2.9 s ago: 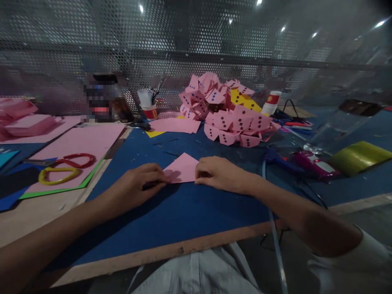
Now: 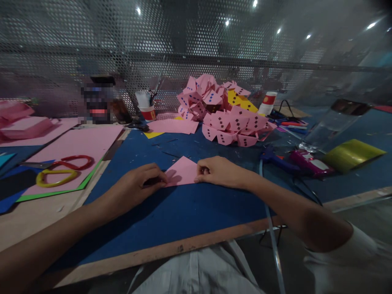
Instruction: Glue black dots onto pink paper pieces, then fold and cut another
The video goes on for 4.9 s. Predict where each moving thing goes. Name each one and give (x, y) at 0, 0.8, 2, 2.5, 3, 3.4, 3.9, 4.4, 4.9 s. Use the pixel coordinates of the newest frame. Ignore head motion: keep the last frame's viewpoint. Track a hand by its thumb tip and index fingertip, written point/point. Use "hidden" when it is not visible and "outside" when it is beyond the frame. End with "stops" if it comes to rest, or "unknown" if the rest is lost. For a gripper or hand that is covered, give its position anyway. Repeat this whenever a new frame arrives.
left hand: (167, 182)/(167, 185) (165, 186)/(168, 187) (171, 190)/(183, 179) (171, 192)/(187, 180) (172, 192)/(187, 180) (171, 192)/(186, 180) (171, 192)/(187, 179) (174, 191)/(187, 181) (183, 179)/(180, 183)
right hand: (196, 180)/(201, 178) (197, 180)/(200, 178) (204, 181)/(208, 178) (206, 181)/(210, 178) (208, 181)/(212, 176) (213, 180)/(215, 176) (219, 179)/(215, 177) (223, 179)/(216, 178) (202, 176)/(199, 176)

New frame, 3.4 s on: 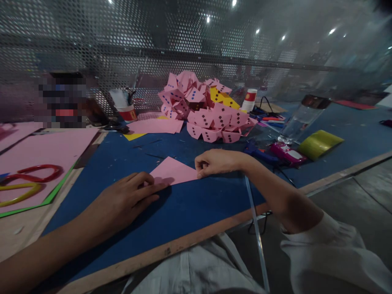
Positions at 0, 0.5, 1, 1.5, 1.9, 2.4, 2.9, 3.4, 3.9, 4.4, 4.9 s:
left hand: (156, 195)/(172, 181) (156, 195)/(172, 180) (159, 194)/(172, 182) (168, 181)/(165, 185) (168, 181)/(167, 184) (168, 182)/(170, 184) (165, 182)/(168, 183) (167, 182)/(170, 182) stops
right hand: (200, 178)/(202, 174) (205, 177)/(202, 175) (209, 176)/(202, 176) (189, 176)/(185, 176) (179, 179)/(181, 178) (182, 180)/(181, 178) (188, 179)/(186, 179) (193, 178)/(191, 178) (202, 176)/(195, 178) (206, 174)/(197, 177) (210, 173)/(198, 177)

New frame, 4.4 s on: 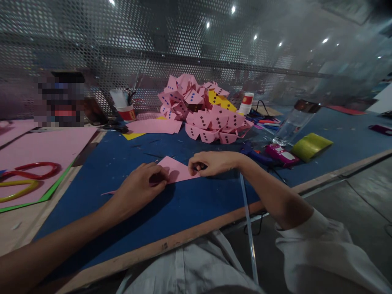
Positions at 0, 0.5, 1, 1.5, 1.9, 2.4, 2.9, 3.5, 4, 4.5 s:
left hand: (167, 181)/(168, 182) (167, 181)/(167, 182) (168, 180)/(167, 182) (164, 182)/(168, 182) (162, 183)/(167, 182) (160, 182)/(161, 183) (153, 184)/(159, 181) (144, 186)/(151, 182) (139, 187)/(149, 178) (142, 186)/(152, 170)
right hand: (203, 173)/(194, 176) (207, 172)/(195, 176) (199, 174)/(193, 175) (194, 175)/(191, 175) stops

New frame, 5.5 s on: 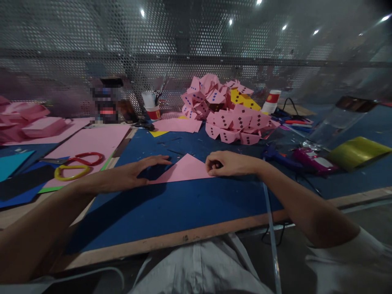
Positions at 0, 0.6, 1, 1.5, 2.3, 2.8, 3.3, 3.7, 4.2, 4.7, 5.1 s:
left hand: (151, 179)/(168, 161) (175, 180)/(172, 180) (175, 178)/(175, 180) (175, 178)/(174, 180) (179, 175)/(176, 177) (174, 177)/(181, 180) (185, 174)/(181, 178) (186, 174)/(182, 176) stops
right hand: (213, 173)/(210, 173) (213, 174)/(211, 174) (207, 176)/(206, 173) (203, 177)/(205, 176) (203, 176)/(205, 173) (206, 175)/(200, 174) (201, 174)/(200, 174) (195, 175)/(199, 174) (206, 175)/(205, 174) (210, 174)/(210, 173) (215, 174)/(214, 173)

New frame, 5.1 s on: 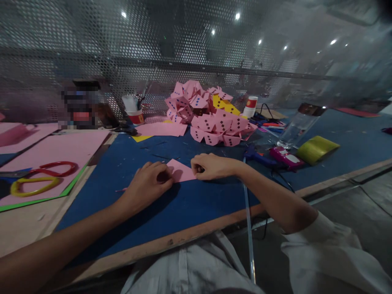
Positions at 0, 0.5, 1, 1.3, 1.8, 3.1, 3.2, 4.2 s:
left hand: (173, 178)/(169, 181) (174, 178)/(170, 181) (174, 179)/(169, 181) (175, 178)/(169, 181) (174, 179)/(171, 180) (162, 182)/(170, 179) (159, 183)/(169, 179) (155, 184)/(154, 185)
right hand: (199, 176)/(199, 176) (205, 175)/(204, 175) (209, 174)/(207, 175) (213, 173)/(206, 175) (195, 177)/(193, 176) stops

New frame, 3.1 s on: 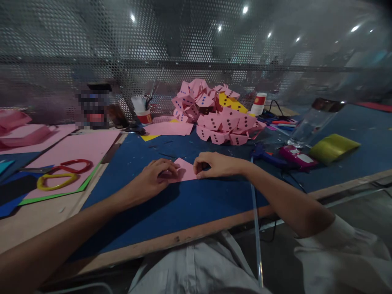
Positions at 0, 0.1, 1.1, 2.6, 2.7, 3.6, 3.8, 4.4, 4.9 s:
left hand: (168, 180)/(176, 177) (166, 181)/(175, 177) (163, 182)/(162, 182) (158, 183)/(157, 182) (157, 183)/(157, 182) (149, 184)/(156, 182) (148, 185)/(155, 182) (141, 187)/(156, 179) (148, 184)/(160, 176)

